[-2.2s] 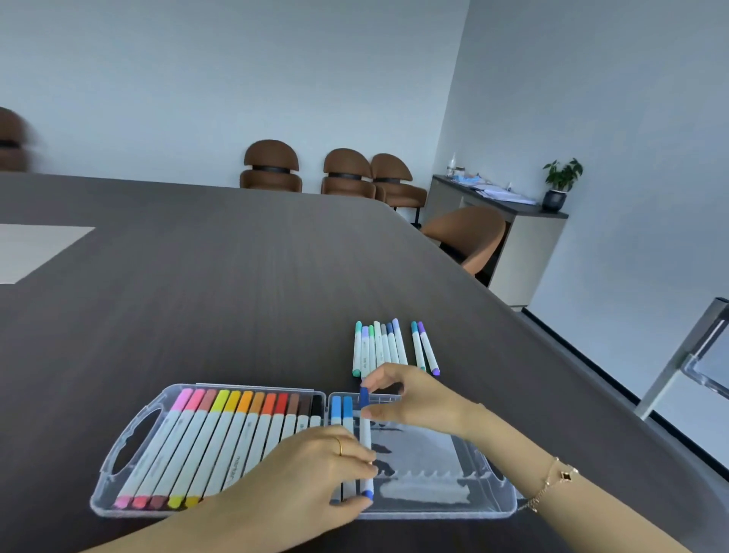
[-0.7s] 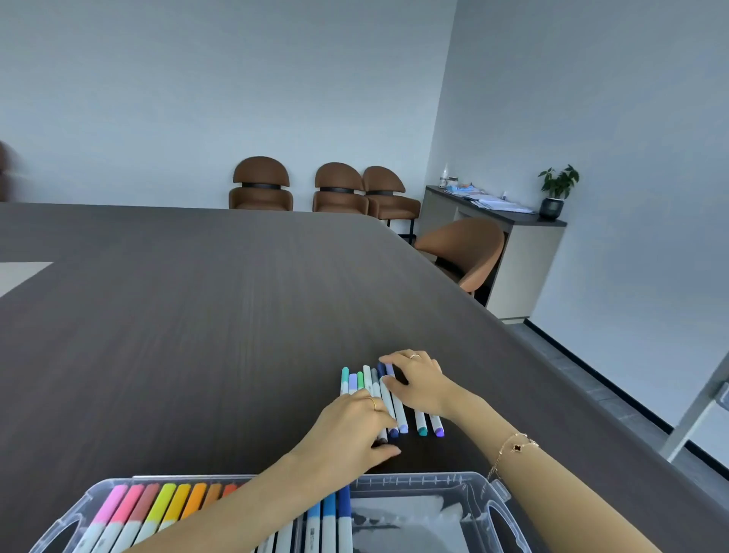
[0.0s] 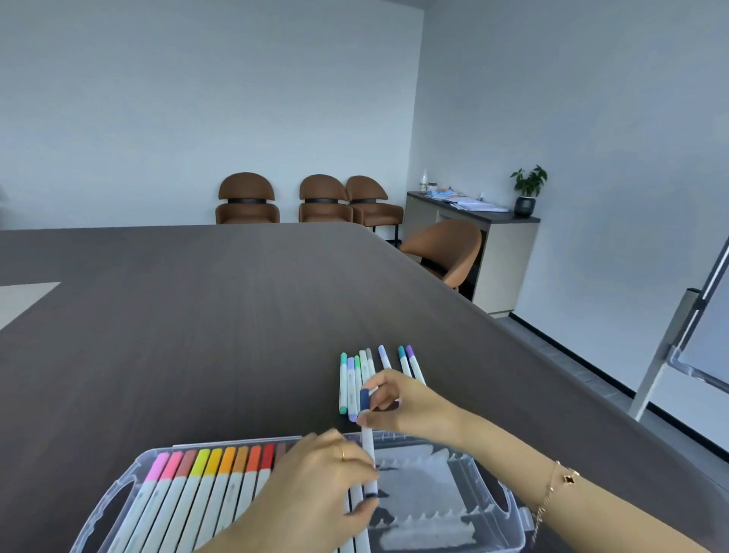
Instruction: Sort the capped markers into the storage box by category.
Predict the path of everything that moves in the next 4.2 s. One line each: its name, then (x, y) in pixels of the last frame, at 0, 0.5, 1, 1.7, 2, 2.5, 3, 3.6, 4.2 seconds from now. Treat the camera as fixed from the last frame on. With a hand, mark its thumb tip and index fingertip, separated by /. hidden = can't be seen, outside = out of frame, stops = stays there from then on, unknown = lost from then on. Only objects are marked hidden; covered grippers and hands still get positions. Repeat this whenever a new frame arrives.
navy capped marker: (368, 442) (371, 495) (370, 495) (367, 472) stops
pale periwinkle capped marker: (386, 363) (386, 363) (386, 363) (386, 363) (392, 368) (383, 463) (383, 495) (383, 477) (383, 477)
left hand: (386, 513)/(385, 513) (396, 543)/(399, 494) (393, 529)/(400, 517) (409, 391)/(408, 374) (406, 386)/(407, 374) (407, 520)/(406, 536) (406, 508)/outside (356, 422)/(368, 404) (376, 404)/(374, 367)
right hand: (354, 418)/(360, 391) (358, 468)/(356, 434) (362, 470)/(357, 437) (389, 346)/(384, 337) (388, 344)/(385, 348) (369, 429)/(369, 420) (374, 460)/(365, 426) (380, 379)/(372, 372) (352, 358)/(348, 358)

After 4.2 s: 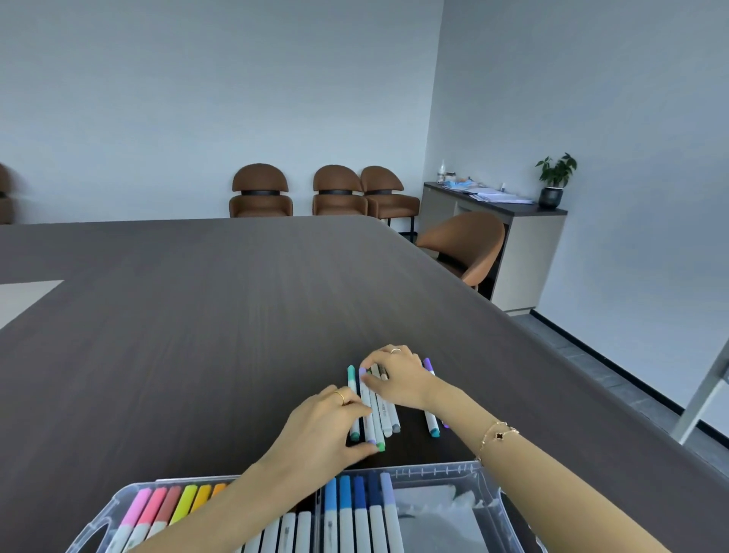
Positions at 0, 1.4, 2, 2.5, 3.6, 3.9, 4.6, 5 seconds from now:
lavender capped marker: (368, 409) outside outside stops
purple capped marker: (429, 367) (429, 367) (429, 367) (442, 387) (430, 548) outside outside outside
left hand: (389, 435)/(388, 389) outside outside/(455, 549) (464, 420)/(455, 403) outside/(452, 552) outside (378, 467)/(393, 437) (360, 438)/(367, 412)
right hand: (363, 373)/(359, 372) (397, 497)/(393, 464) (416, 471)/(407, 449) (439, 359)/(436, 351) (406, 496)/(398, 462) (412, 499)/(401, 457) (407, 417)/(397, 409) (352, 370)/(350, 364)

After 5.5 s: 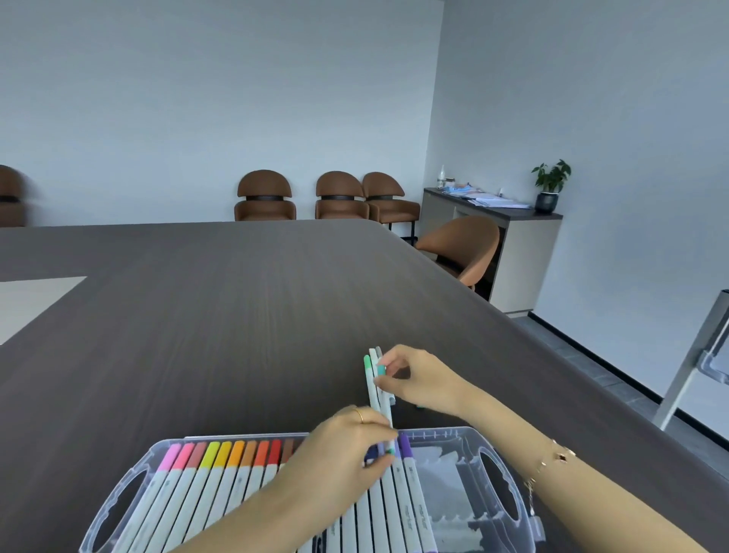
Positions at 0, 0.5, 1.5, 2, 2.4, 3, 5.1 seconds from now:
mint turquoise capped marker: (385, 408) (429, 482) (428, 489) stops
light green capped marker: (371, 385) (371, 385) (373, 383) (369, 385) (383, 390) (418, 484) (480, 518)
left hand: (402, 441)/(414, 416) (463, 531)/(460, 497) (394, 412)/(396, 390) (387, 406)/(391, 392) (399, 413)/(400, 377) (442, 506)/(453, 483) (478, 544)/(465, 537)
right hand: (373, 376)/(378, 368) (419, 445)/(411, 424) (419, 364)/(409, 363) (372, 356)/(361, 350) (372, 353)/(373, 356) (405, 434)/(410, 441) (429, 469)/(439, 445)

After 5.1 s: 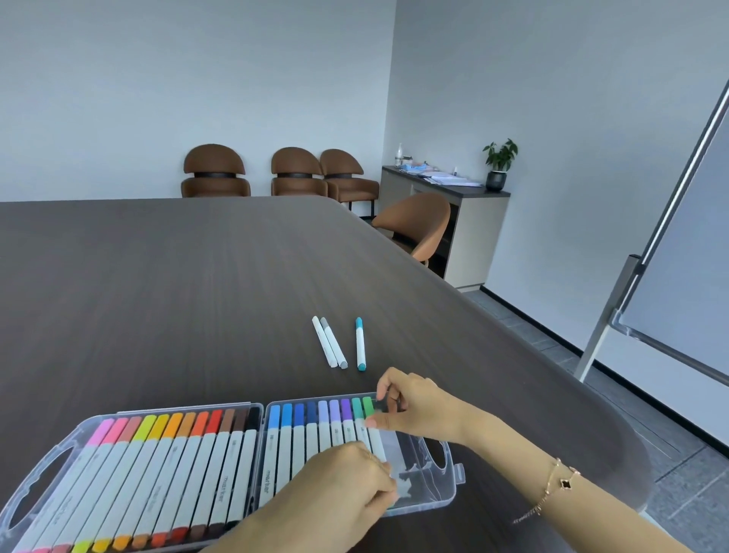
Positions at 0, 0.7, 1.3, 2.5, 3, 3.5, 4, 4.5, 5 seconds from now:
light green capped marker: (376, 441) (346, 401) stops
dark teal capped marker: (360, 344) (359, 339) (385, 415) (378, 425) (377, 428) (359, 401) stops
pale gray capped marker: (325, 342) (325, 342) (325, 342) (325, 342) (325, 342) (325, 342) (310, 331) (313, 338) (385, 402)
left hand: (403, 479)/(396, 477) (368, 360)/(368, 352) (415, 443)/(410, 417) (397, 442)/(406, 425) (395, 445)/(406, 432) (330, 366)/(336, 359) (332, 354)/(333, 344) (328, 358)/(332, 344) (414, 426)/(418, 405)
right hand: (365, 422)/(376, 401) (355, 321)/(360, 320) (364, 381)/(373, 374) (363, 387)/(358, 370) (365, 394)/(361, 378) (362, 343)/(355, 347) (321, 324)/(314, 319) (301, 319)/(309, 316) (367, 366)/(373, 362)

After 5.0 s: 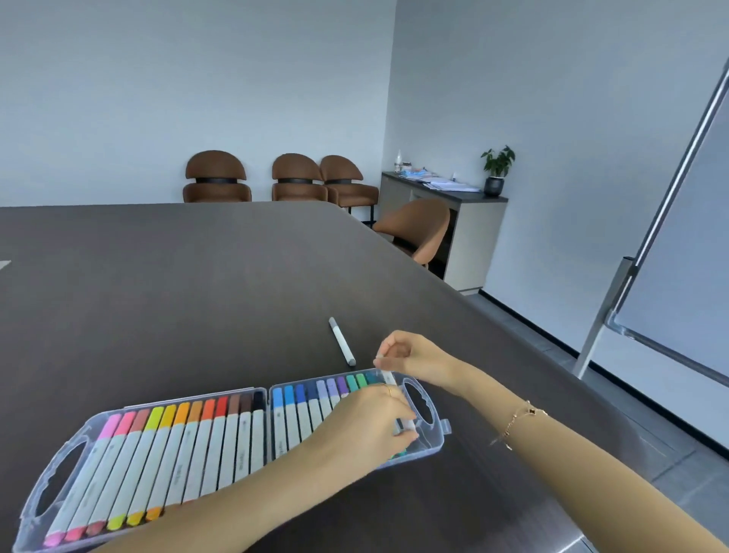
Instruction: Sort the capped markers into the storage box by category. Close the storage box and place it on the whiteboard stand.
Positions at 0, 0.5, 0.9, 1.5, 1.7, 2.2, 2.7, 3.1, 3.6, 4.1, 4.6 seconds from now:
lavender capped marker: (335, 398) (335, 398) (335, 398) (335, 398) (335, 398) (335, 398) (335, 398) (335, 398) (335, 398) (335, 398) (338, 413)
purple capped marker: (344, 389) (344, 389) (344, 389) (344, 389) (344, 389) (344, 389) (344, 389) (344, 389) (344, 389) (344, 389) (344, 414)
mint turquoise capped marker: (353, 384) (353, 384) (353, 384) (353, 384) (353, 384) (353, 384) (353, 384) (353, 384) (353, 384) (353, 384) (355, 411)
light green capped marker: (362, 381) (362, 381) (362, 381) (362, 381) (362, 381) (362, 381) (362, 381) (362, 381) (362, 381) (362, 381) (377, 393)
dark teal capped marker: (371, 377) (371, 377) (371, 377) (371, 377) (371, 377) (371, 377) (371, 377) (371, 377) (371, 377) (371, 377) (378, 401)
dark gray capped marker: (342, 341) (342, 341) (342, 341) (342, 341) (351, 342) (404, 394) (405, 402) (403, 404) (409, 408) (409, 408) (405, 385)
left hand: (421, 417)/(424, 398) (424, 430)/(423, 413) (400, 409)/(409, 397) (358, 357)/(356, 347) (366, 357)/(363, 339) (428, 420)/(424, 409) (434, 428)/(426, 429) (426, 427)/(419, 426) (316, 437)/(333, 409) (31, 462)/(75, 458) (62, 444)/(88, 425)
right hand: (375, 362)/(380, 359) (379, 374)/(381, 372) (380, 361)/(381, 362) (331, 319)/(335, 320) (343, 311)/(344, 314) (391, 365)/(390, 362) (393, 379)/(388, 373) (394, 383)/(390, 365) (423, 384)/(430, 391) (422, 400)/(438, 417) (416, 398)/(418, 388)

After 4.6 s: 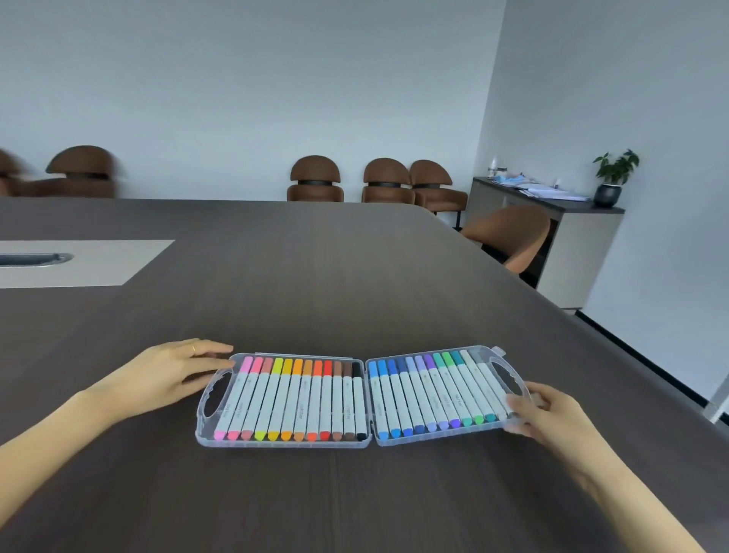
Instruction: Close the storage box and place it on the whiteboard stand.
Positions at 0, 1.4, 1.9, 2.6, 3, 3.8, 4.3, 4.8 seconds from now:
clear plastic marker storage box: (369, 401) (383, 357) (385, 359) (380, 348) (384, 355) (663, 402) outside outside
left hand: (221, 375)/(234, 366) (344, 311)/(360, 261) (343, 320)/(355, 277) (342, 306)/(355, 263) (338, 352)/(349, 269) (603, 361)/(648, 283) outside outside
right hand: (506, 397)/(507, 388) (431, 302)/(423, 280) (433, 319)/(434, 278) (427, 307)/(429, 285) (432, 340)/(433, 277) outside unknown

